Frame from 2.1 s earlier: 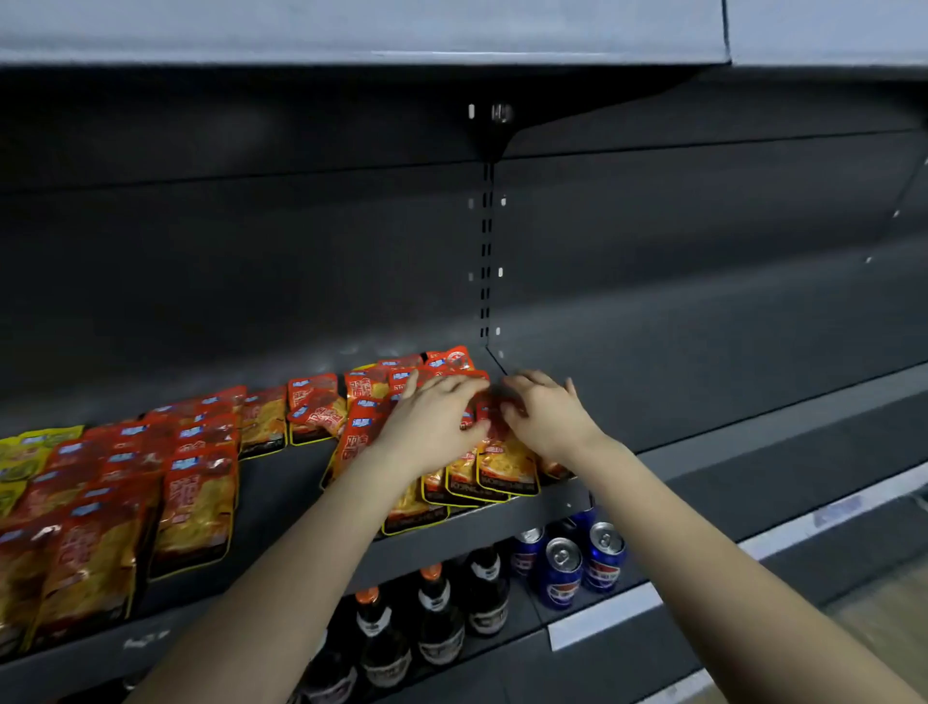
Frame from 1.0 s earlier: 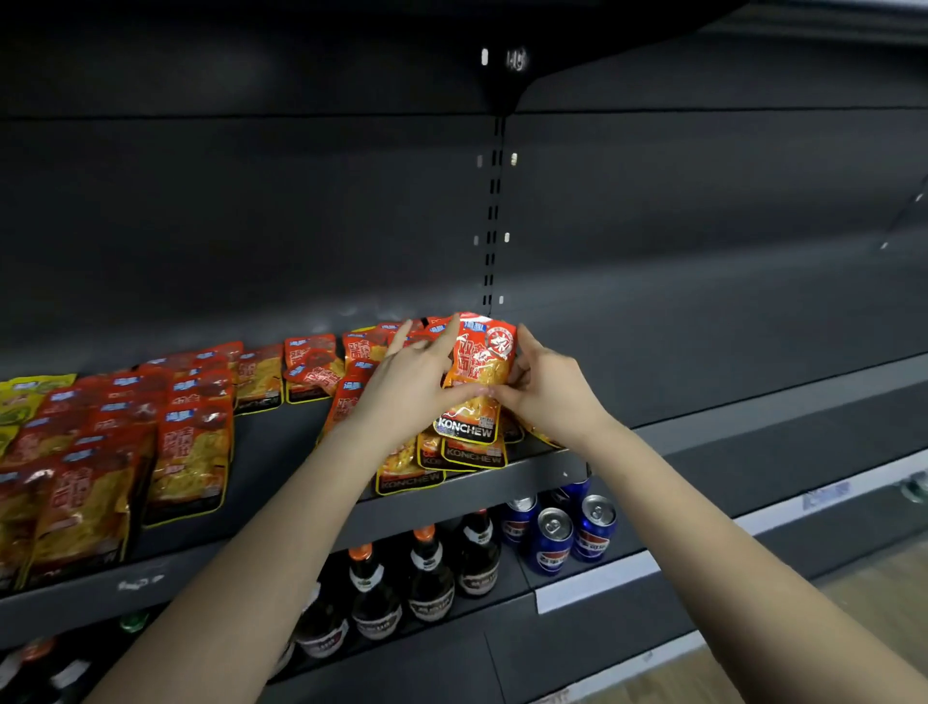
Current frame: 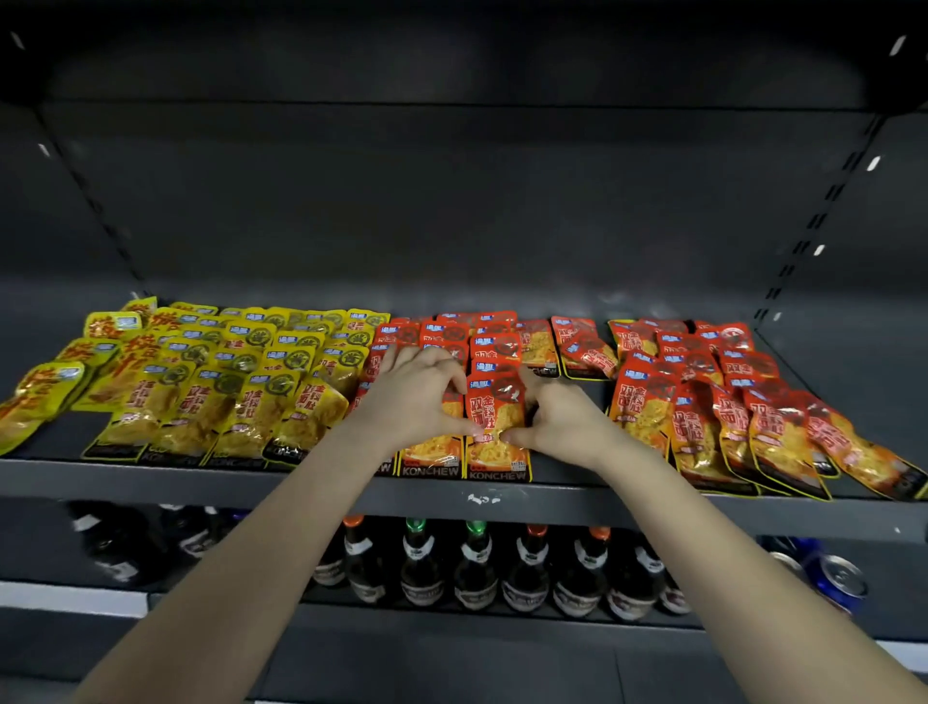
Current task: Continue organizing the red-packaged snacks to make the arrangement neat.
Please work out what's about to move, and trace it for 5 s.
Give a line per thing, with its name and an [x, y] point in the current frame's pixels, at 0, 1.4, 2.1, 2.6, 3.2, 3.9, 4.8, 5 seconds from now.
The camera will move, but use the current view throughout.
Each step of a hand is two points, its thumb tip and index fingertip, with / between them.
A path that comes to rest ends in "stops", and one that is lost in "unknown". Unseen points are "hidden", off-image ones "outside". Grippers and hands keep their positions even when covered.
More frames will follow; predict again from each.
red snack packet: [496, 425] [501, 447] stops
red snack packet: [641, 406] [647, 411] [591, 385] [552, 373] [548, 369] [538, 351] [544, 356] [551, 356]
left hand: [483, 431]/[466, 385] [633, 431]/[651, 345] [570, 387]/[582, 318] [551, 393]/[549, 355] [563, 415]/[539, 359] [556, 408]/[537, 354] [555, 402]/[547, 354] [561, 404]/[548, 357]
right hand: [498, 436]/[514, 367] [642, 420]/[681, 366] [575, 389]/[602, 330] [541, 381]/[562, 339] [556, 386]/[550, 360] [543, 375]/[545, 354] [555, 386]/[555, 356] [570, 386]/[558, 356]

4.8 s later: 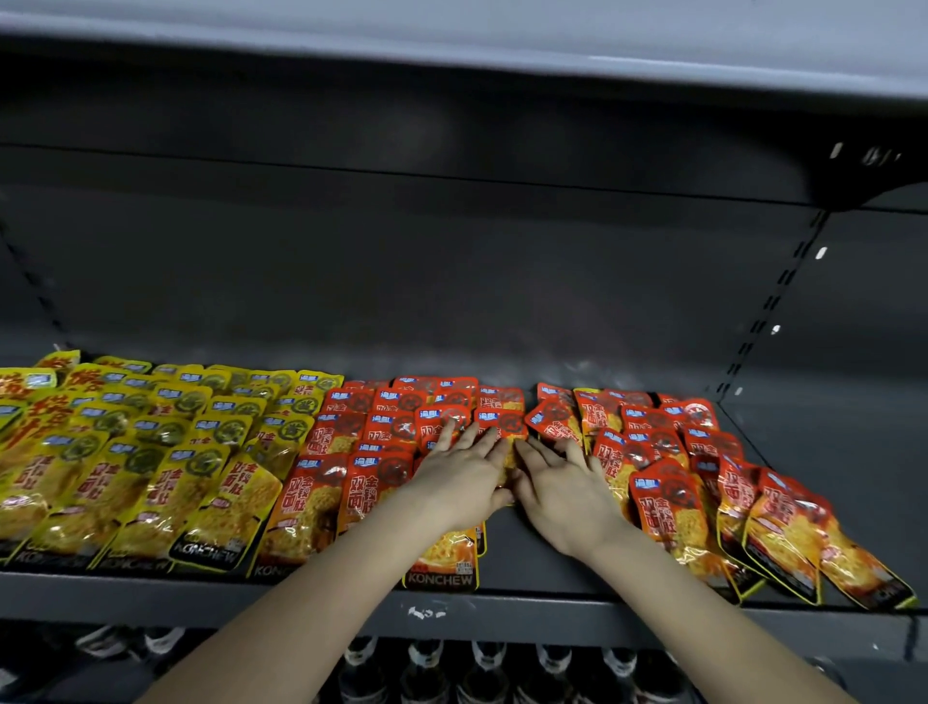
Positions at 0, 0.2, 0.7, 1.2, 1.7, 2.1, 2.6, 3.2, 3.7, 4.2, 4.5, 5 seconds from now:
red snack packet: [500, 438] [506, 440] [507, 415] stops
red snack packet: [554, 424] [556, 423] [559, 426] [559, 426] [559, 426] [558, 421] [505, 482] [512, 488] [516, 454] stops
red snack packet: [676, 515] [676, 515] [676, 515] [676, 515] [676, 515] [676, 515] [676, 515] [676, 515] [676, 515] [676, 515] [691, 524] [526, 508]
left hand: [513, 485]/[507, 429] [520, 488]/[509, 431] [519, 475]/[509, 419] [560, 435]/[542, 380] [533, 400]/[532, 380] [513, 390]/[530, 385] [488, 417]/[506, 414] [530, 465]/[525, 418] [639, 476]/[634, 436] [676, 481]/[664, 465] [641, 453]/[638, 455] [502, 423]/[501, 428]
right hand: [514, 467]/[516, 431] [530, 468]/[518, 432] [597, 459]/[581, 428] [585, 463]/[573, 432] [578, 468]/[566, 432] [576, 468]/[562, 436] [504, 483]/[518, 418] [533, 475]/[539, 433] [634, 504]/[668, 450] [652, 511]/[694, 450] [632, 502]/[667, 450] [503, 518]/[538, 428]

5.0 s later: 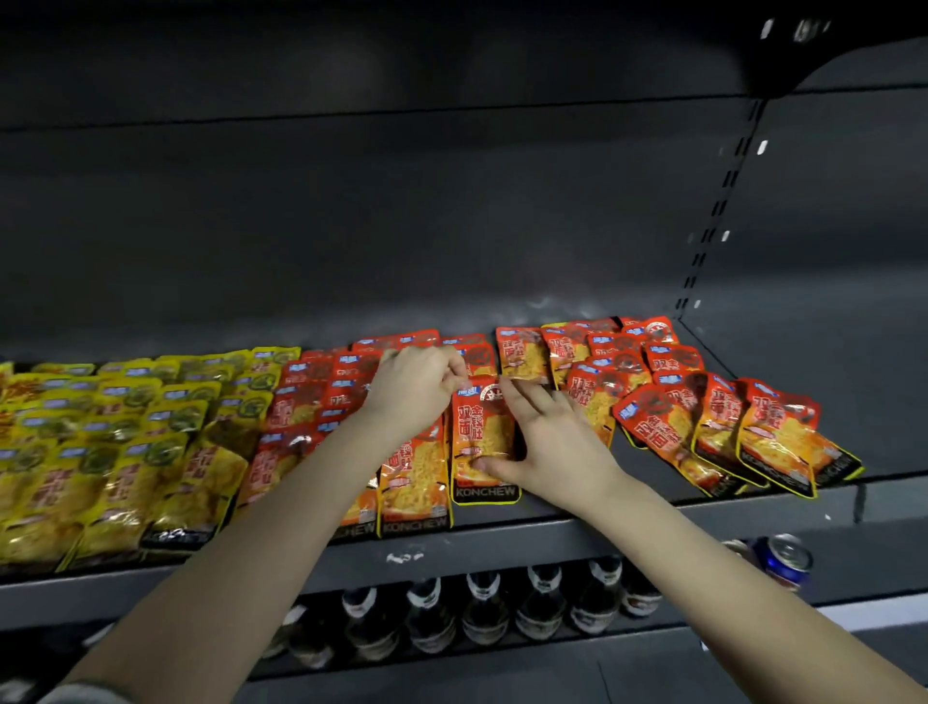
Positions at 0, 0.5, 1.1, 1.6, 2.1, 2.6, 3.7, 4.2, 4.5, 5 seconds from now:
red snack packet: [777, 437] [777, 437] [777, 437] [790, 446] [739, 435] [562, 437] [481, 452] [494, 469] [486, 469] [486, 469]
left hand: [464, 368]/[464, 374] [453, 381]/[454, 380] [663, 372]/[664, 366] [774, 430]/[793, 406] [704, 414]/[743, 385] [541, 413]/[561, 345] [468, 445]/[458, 393] [488, 429]/[493, 386] [527, 397]/[528, 348] [514, 344]/[510, 303]
right hand: [473, 458]/[498, 367] [463, 475]/[487, 391] [665, 432]/[691, 372] [758, 462]/[797, 405] [706, 459]/[754, 394] [554, 464]/[580, 382] [470, 478]/[493, 416] [490, 466]/[497, 418] [525, 449]/[527, 400] [560, 371]/[555, 330]

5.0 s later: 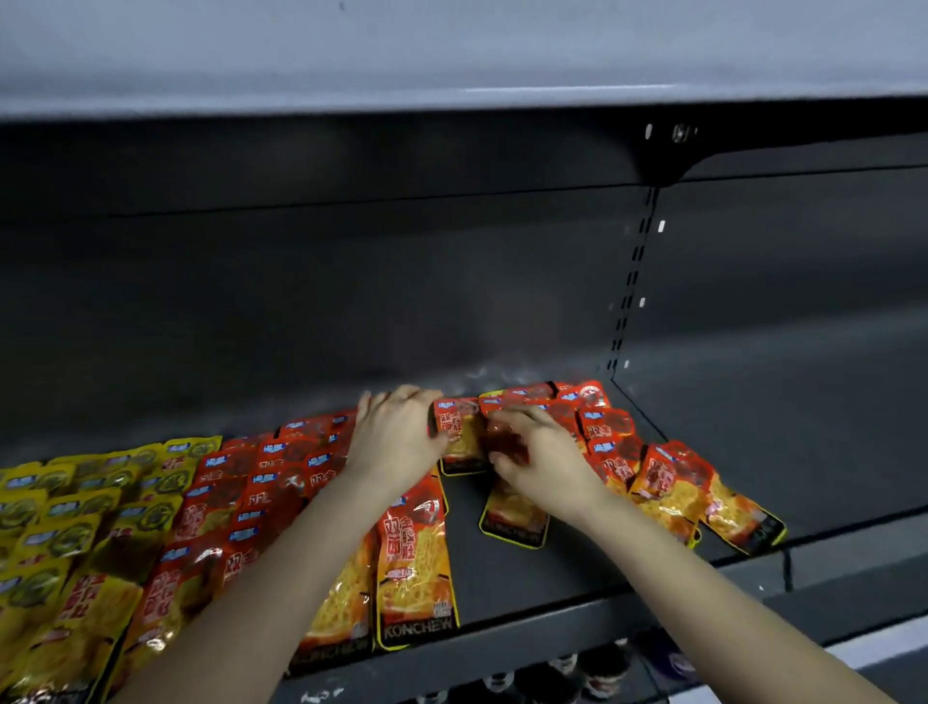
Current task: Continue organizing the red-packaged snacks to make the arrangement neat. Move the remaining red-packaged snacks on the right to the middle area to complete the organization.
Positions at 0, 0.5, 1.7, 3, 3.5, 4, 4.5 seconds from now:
yellow snack packet: [493, 395] [493, 395] [493, 395] [518, 415] [487, 400] [318, 438] outside
left hand: [446, 424]/[442, 380] [487, 473]/[481, 409] [457, 471]/[445, 414] [492, 402]/[486, 382] [452, 360]/[448, 356] [257, 405]/[262, 395] outside
right hand: [494, 450]/[488, 406] [488, 447]/[478, 400] [479, 469]/[460, 439] [547, 424]/[529, 408] [528, 396]/[522, 371] [337, 431]/[325, 411] outside

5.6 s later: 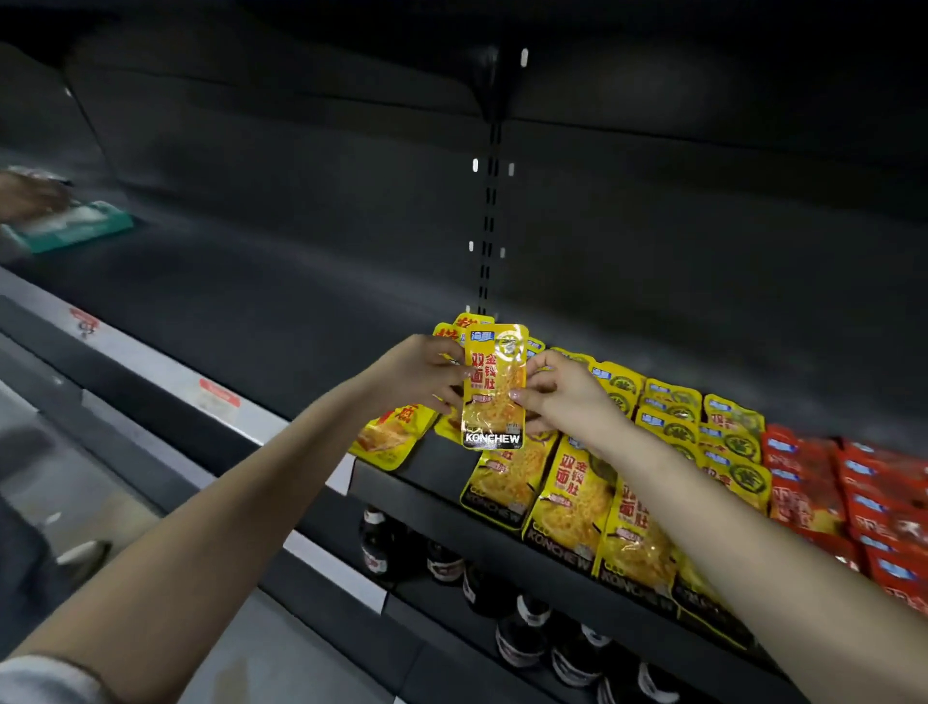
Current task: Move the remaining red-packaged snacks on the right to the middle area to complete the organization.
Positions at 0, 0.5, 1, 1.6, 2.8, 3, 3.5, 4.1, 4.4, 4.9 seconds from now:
yellow snack packet: [494, 386] [462, 406] [459, 433] [459, 444] [461, 435] [461, 435] [461, 435] hidden hidden hidden
left hand: [470, 370]/[468, 372] [442, 383]/[450, 362] [437, 427]/[452, 381] [426, 441]/[445, 428] [513, 469]/[537, 468] [665, 544]/[695, 547] outside outside outside outside
right hand: [509, 390]/[523, 377] [467, 413]/[482, 406] [455, 435]/[484, 399] [457, 459]/[473, 451] [531, 504]/[549, 460] [690, 589]/[700, 532] outside outside outside outside

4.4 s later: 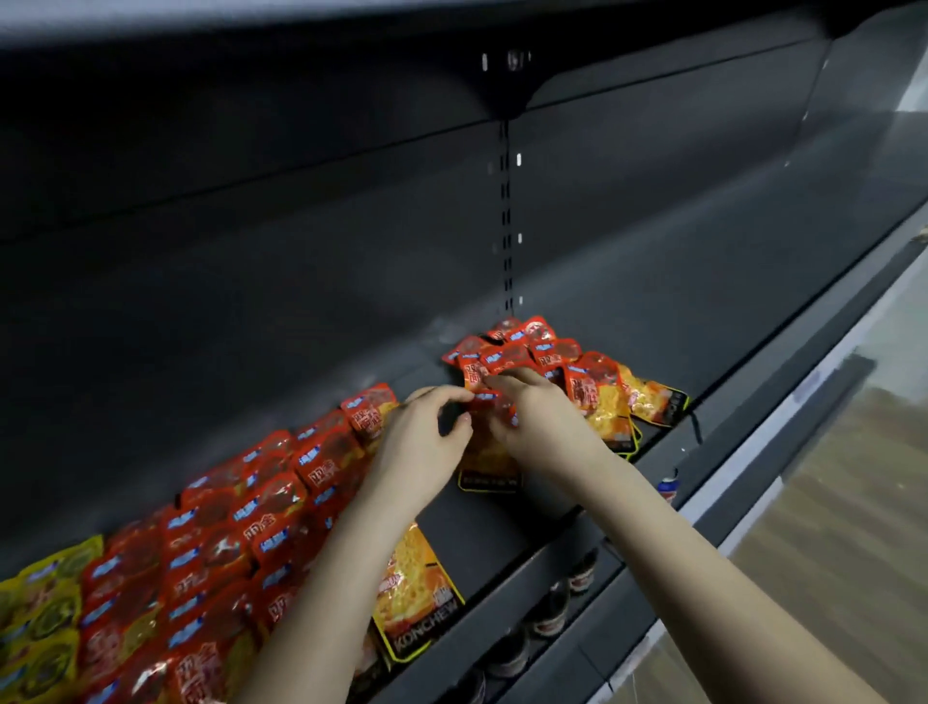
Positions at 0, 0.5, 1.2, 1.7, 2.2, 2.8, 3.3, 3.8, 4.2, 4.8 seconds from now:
red snack packet: [490, 447] [491, 452] [434, 454] [394, 441] [400, 440] [409, 431] stops
red snack packet: [599, 399] [599, 399] [599, 399] [599, 399] [599, 399] [599, 399] [608, 397] [538, 406] [432, 461] [412, 463]
left hand: [467, 414]/[479, 394] [483, 417]/[451, 374] [395, 444]/[392, 431] [395, 446]/[367, 404] [381, 422]/[369, 393] [545, 376]/[532, 350] [622, 403]/[598, 339] [538, 400]/[513, 338] [425, 456]/[367, 390] [404, 451]/[361, 429]
right hand: [491, 413]/[484, 377] [501, 441]/[489, 389] [450, 487]/[409, 389] [416, 452]/[385, 396] [417, 435]/[395, 391] [562, 376]/[541, 338] [614, 409]/[611, 361] [550, 399]/[532, 350] [458, 451]/[412, 395] [427, 480]/[395, 433]

